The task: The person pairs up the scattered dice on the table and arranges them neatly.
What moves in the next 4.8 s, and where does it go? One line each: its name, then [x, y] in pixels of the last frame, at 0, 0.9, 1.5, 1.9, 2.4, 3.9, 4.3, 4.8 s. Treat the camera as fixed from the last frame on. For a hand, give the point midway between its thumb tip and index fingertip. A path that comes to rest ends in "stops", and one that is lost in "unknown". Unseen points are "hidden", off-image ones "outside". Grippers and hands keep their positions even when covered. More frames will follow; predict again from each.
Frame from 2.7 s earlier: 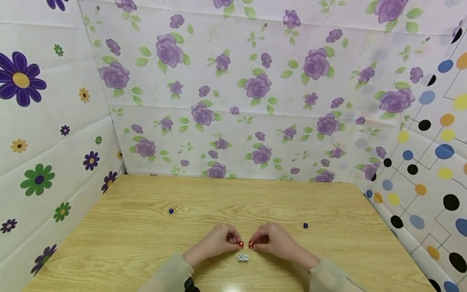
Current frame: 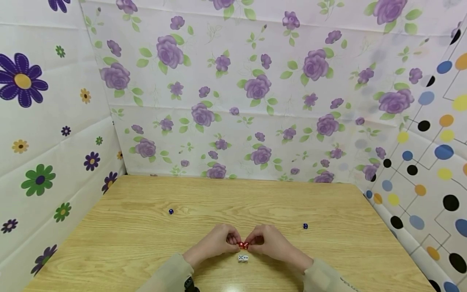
dark blue die: [171, 212] [171, 212] [171, 212] [171, 212] [171, 212] [173, 211] [179, 212] [193, 216]
left hand: [237, 244] [237, 244] [215, 223] [177, 200] [172, 207] [172, 211] [179, 211] [192, 215]

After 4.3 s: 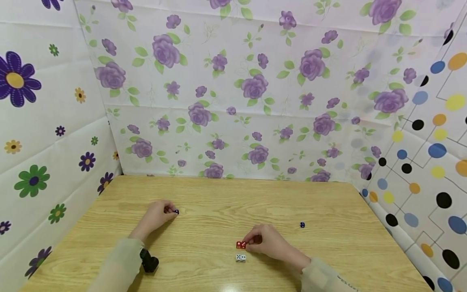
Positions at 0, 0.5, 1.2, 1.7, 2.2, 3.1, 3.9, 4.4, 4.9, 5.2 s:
dark blue die: [177, 212] [191, 216] [212, 220] [224, 225] [235, 232] stops
left hand: [176, 211] [189, 215] [210, 219] [222, 225] [231, 231] stops

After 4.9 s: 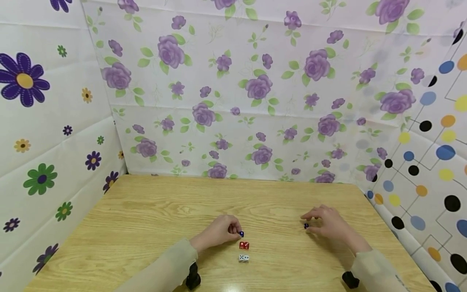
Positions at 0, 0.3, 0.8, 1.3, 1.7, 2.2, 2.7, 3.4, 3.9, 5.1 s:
dark blue die: [306, 226] [306, 226] [306, 225] [303, 223] [293, 223] [275, 226] [260, 229] [249, 232] stops
right hand: [299, 222] [301, 223] [301, 224] [298, 222] [288, 222] [271, 225] [257, 229] [247, 231] stops

